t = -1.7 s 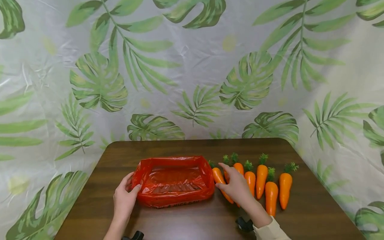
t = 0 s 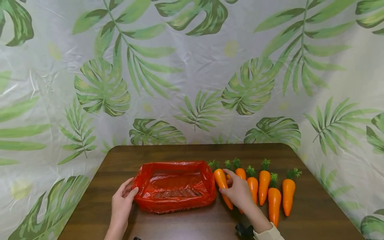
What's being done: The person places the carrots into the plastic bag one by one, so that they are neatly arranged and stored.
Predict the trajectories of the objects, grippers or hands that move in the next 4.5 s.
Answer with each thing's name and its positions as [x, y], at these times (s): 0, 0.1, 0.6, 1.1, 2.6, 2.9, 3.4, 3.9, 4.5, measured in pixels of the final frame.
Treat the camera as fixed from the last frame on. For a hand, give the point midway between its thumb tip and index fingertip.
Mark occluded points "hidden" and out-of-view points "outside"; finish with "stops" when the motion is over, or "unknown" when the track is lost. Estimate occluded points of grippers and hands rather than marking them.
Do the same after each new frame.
orange carrot with green top: [223, 185] [223, 183] [222, 177] [218, 173] [190, 170] [183, 176] [180, 183] [178, 193] [175, 196]
right hand: [223, 178] [224, 176] [223, 171] [220, 168] [192, 166] [186, 173] [182, 182] [182, 191] [179, 194]

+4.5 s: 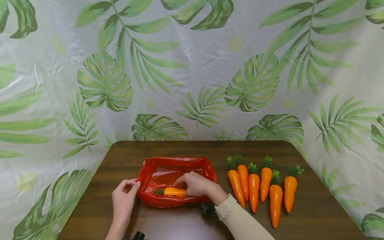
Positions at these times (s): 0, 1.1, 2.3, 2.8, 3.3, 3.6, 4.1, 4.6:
right hand: [182, 190] [183, 177] [206, 163] [215, 164] [224, 167] [228, 169] [233, 173] [232, 175]

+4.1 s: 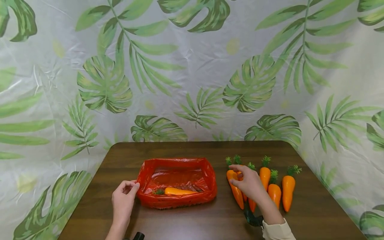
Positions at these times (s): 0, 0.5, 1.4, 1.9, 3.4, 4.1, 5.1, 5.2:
orange carrot with green top: [235, 186] [233, 185] [230, 187] [228, 188] [228, 182] [228, 177] [214, 167] [213, 166]
right hand: [232, 172] [231, 175] [228, 179] [226, 181] [228, 174] [228, 169] [215, 161] [213, 161]

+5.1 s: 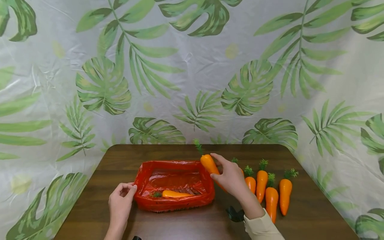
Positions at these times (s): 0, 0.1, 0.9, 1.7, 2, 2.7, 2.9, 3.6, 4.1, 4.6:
orange carrot with green top: [212, 169] [211, 168] [197, 165] [181, 175] [178, 180] [176, 185] [177, 185] [174, 190] [175, 189] [177, 185]
right hand: [213, 163] [211, 163] [198, 161] [182, 172] [179, 177] [178, 182] [178, 183] [177, 188] [174, 185] [177, 179]

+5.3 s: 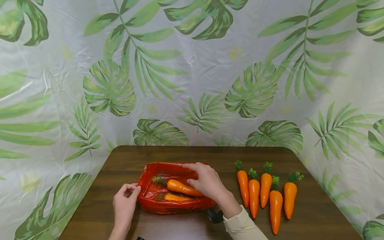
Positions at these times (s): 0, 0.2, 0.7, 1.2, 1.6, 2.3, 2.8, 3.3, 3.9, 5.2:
orange carrot with green top: [244, 186] [244, 186] [244, 186] [244, 186] [244, 186] [243, 185] [240, 184] [237, 184] [236, 183] [236, 176]
right hand: [187, 173] [190, 172] [201, 170] [218, 171] [231, 174] [238, 179] [239, 180] [238, 183] [237, 182] [238, 175]

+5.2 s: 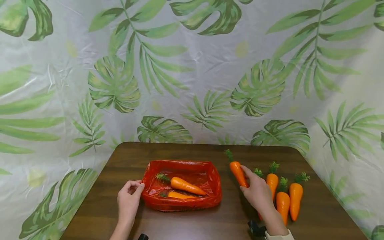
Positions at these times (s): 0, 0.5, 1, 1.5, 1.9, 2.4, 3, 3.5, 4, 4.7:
orange carrot with green top: [240, 176] [235, 171] [228, 166] [217, 162] [205, 163] [196, 166] [186, 172] [181, 179] [178, 186] [179, 188]
right hand: [243, 175] [238, 169] [231, 166] [221, 163] [210, 164] [201, 166] [192, 172] [187, 178] [185, 185] [188, 187]

